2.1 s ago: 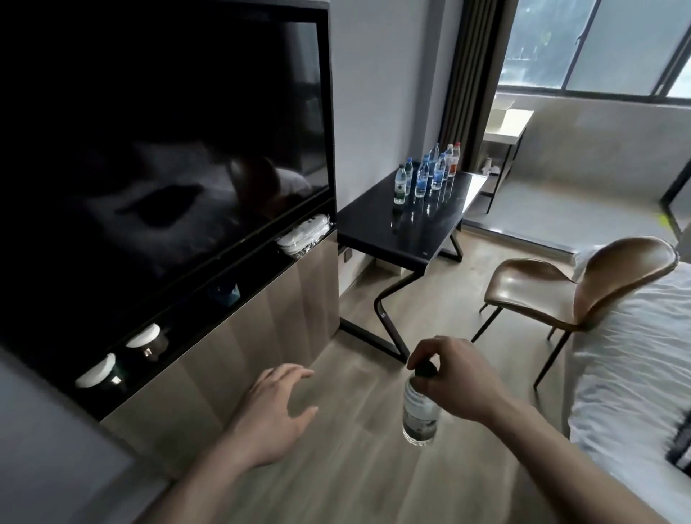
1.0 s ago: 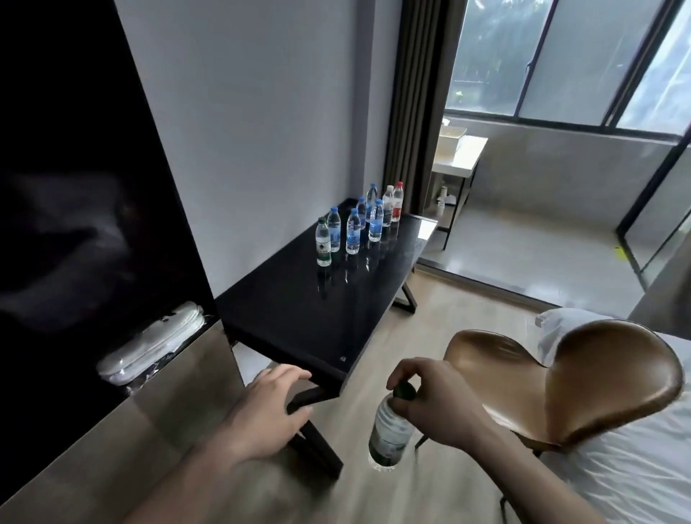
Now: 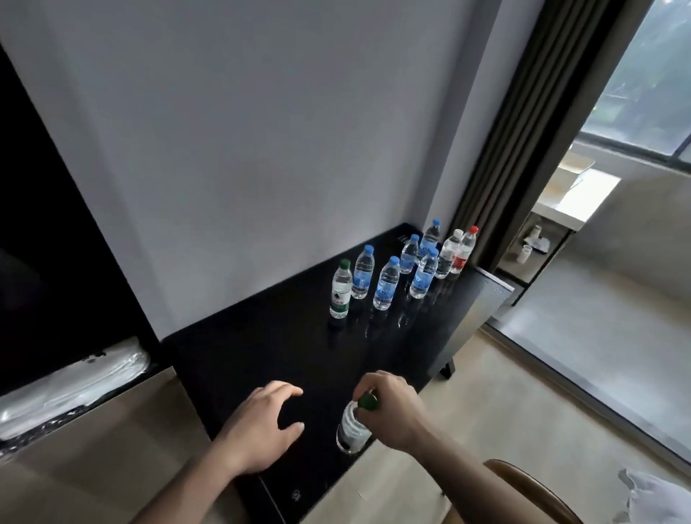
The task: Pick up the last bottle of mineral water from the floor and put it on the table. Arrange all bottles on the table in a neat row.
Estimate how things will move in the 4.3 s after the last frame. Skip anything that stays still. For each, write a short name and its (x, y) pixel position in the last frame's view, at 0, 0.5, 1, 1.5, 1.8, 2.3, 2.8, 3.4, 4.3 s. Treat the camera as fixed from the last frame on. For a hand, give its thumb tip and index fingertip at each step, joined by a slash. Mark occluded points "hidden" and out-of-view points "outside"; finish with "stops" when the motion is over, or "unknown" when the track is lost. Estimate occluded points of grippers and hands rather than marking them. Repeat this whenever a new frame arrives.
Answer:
green-capped water bottle: (354, 426) (344, 377) (348, 364) stops
left hand: (304, 421)/(304, 389) (307, 361)/(300, 339) (332, 337)/(319, 321) (364, 328)/(356, 312) (367, 334)/(371, 317) (399, 285)/(392, 272) (456, 229)/(449, 220) (470, 217)/(464, 212) (469, 222)/(458, 218)
right hand: (361, 412)/(356, 400) (348, 346)/(344, 339) (357, 331)/(351, 327) (373, 336)/(368, 319) (408, 319)/(401, 304) (441, 284)/(431, 271) (476, 237)/(468, 228) (488, 224)/(480, 219) (474, 221)/(467, 219)

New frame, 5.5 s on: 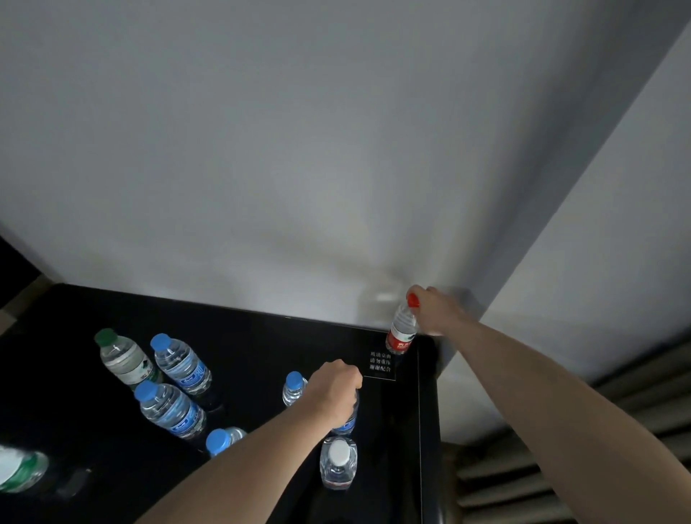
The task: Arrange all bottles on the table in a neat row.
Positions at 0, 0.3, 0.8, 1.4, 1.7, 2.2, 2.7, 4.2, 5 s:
red-capped water bottle: (403, 326) (409, 328) (409, 322) (415, 320) (419, 320) (419, 321) (412, 322) stops
white-capped water bottle: (338, 462) (338, 462) (338, 462) (338, 462) (338, 462) (338, 462) (338, 462) (341, 466) (345, 446)
blue-capped water bottle: (348, 416) (348, 416) (348, 416) (348, 416) (348, 416) (348, 416) (348, 416) (384, 420) (392, 359)
left hand: (344, 394)/(349, 386) (347, 397)/(353, 388) (350, 398)/(359, 379) (352, 398)/(362, 375) (353, 397)/(362, 375) (353, 398)/(363, 376) (347, 420)/(345, 382) (345, 457)/(352, 435) (350, 418)/(346, 418)
right hand: (413, 307)/(411, 299) (422, 310)/(418, 301) (411, 296)/(418, 296) (426, 295)/(426, 290) (425, 298)/(428, 292) (429, 304)/(436, 289) (391, 437)/(387, 402) (388, 404)/(395, 393) (399, 333)/(404, 329)

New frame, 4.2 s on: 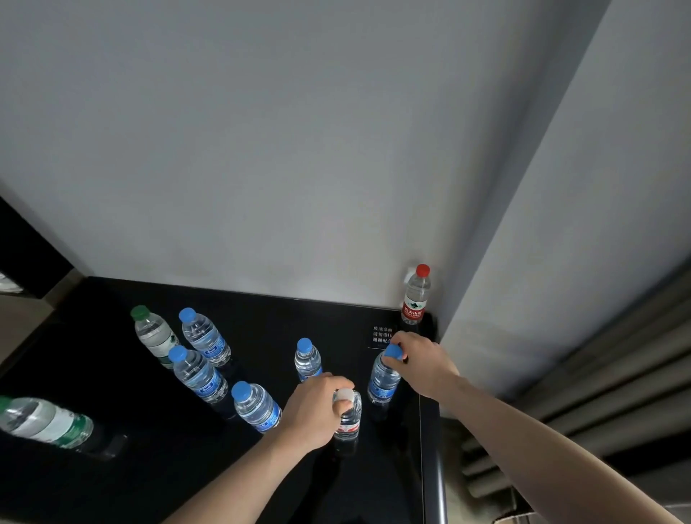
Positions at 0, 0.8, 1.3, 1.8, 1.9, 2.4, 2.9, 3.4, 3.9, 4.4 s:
white-capped water bottle: (348, 416) (351, 400) (345, 320) (331, 303) (332, 303) (338, 304) (349, 296) (367, 294) stops
blue-capped water bottle: (384, 376) (389, 323) (381, 291) (384, 290) (386, 290) (388, 289) (389, 290) stops
left hand: (350, 397)/(355, 381) (353, 368)/(349, 367) (342, 295)/(344, 292) (333, 274)/(334, 268) (334, 274)/(335, 266) (339, 274)/(340, 266) (350, 267)/(353, 262) (373, 263)/(373, 263) (373, 264)/(377, 257) (371, 260)/(378, 255)
right hand: (385, 356)/(392, 348) (394, 297)/(398, 294) (390, 271)/(388, 262) (394, 267)/(392, 265) (395, 268)/(394, 264) (400, 266)/(396, 261) (403, 266)/(396, 265) (402, 266)/(393, 265) (401, 265)/(390, 258) (422, 267)/(414, 261)

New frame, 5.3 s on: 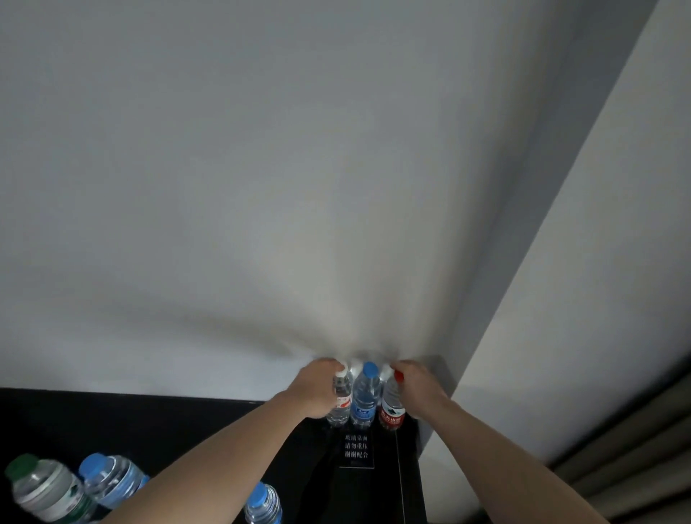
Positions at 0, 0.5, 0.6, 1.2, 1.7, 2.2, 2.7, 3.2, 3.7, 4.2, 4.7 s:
small blue-capped water bottle: (262, 505) (262, 505) (262, 505) (262, 505) (262, 505) (262, 505) (262, 523) outside outside outside outside
blue-capped water bottle: outside outside outside outside outside outside outside outside outside (229, 504) (256, 410)
left hand: (328, 390)/(341, 361) (314, 401)/(330, 369) (315, 395)/(330, 366) (325, 405)/(341, 366) (281, 475)/(299, 437) outside outside outside outside (192, 498)/(194, 482) (237, 399)/(239, 386)
right hand: (405, 382)/(394, 362) (402, 380)/(394, 368) (400, 380)/(395, 374) (401, 380)/(394, 376) (368, 469)/(367, 428) outside/(255, 487) outside/(245, 513) outside outside outside outside/(270, 519)

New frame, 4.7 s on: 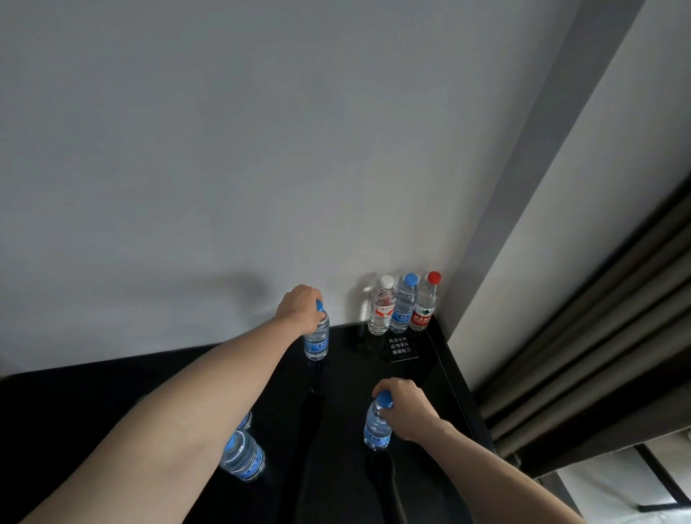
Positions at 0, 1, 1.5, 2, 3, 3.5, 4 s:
small blue-capped water bottle: (378, 422) (352, 315) (357, 317) stops
blue-capped water bottle: (316, 333) (324, 326) (324, 326) (325, 327) (334, 315) stops
left hand: (323, 313)/(319, 304) (315, 307)/(321, 301) (310, 304)/(320, 302) (315, 305)/(321, 303) (331, 291)/(336, 284) (338, 292)/(343, 286) (341, 289)/(341, 278)
right hand: (385, 408)/(374, 392) (362, 292)/(348, 292) (362, 295)/(350, 295) (364, 293)/(355, 293) (394, 295)/(376, 287) (410, 298)/(393, 271) (405, 303)/(390, 274)

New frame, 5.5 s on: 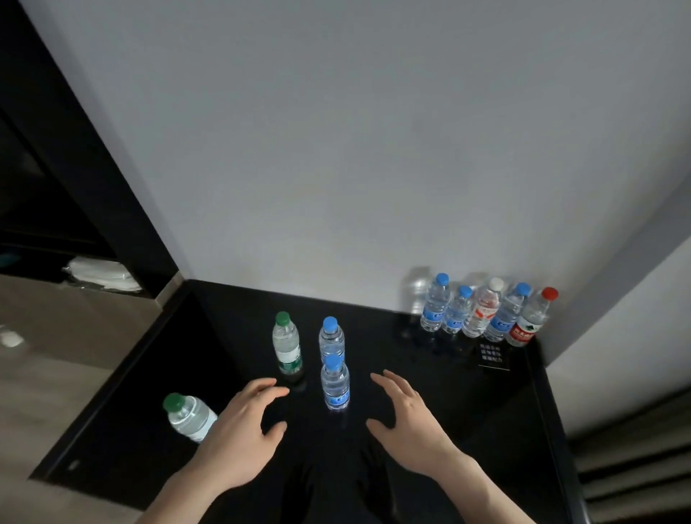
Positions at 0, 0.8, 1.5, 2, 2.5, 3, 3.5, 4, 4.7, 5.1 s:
blue-capped water bottle: (336, 384) (340, 387) (358, 386) (385, 336) (404, 300) (413, 301) stops
blue-capped water bottle: (331, 340) (318, 346) (315, 338) (318, 335) (323, 331) (324, 328) (333, 325) (367, 289) (395, 285) (395, 285)
left hand: (287, 425)/(290, 388) (318, 328)/(333, 311) (311, 315)/(328, 302) (310, 312)/(331, 298) (317, 310)/(330, 294) (318, 307)/(328, 291) (334, 309)/(336, 304) (367, 279)/(373, 271) (394, 271)/(404, 266) (399, 273)/(402, 263)
right hand: (370, 421)/(373, 370) (333, 371)/(331, 353) (365, 364)/(367, 358) (387, 309)/(387, 307) (409, 270)/(408, 267) (418, 273)/(417, 273) (417, 274)/(412, 266) stops

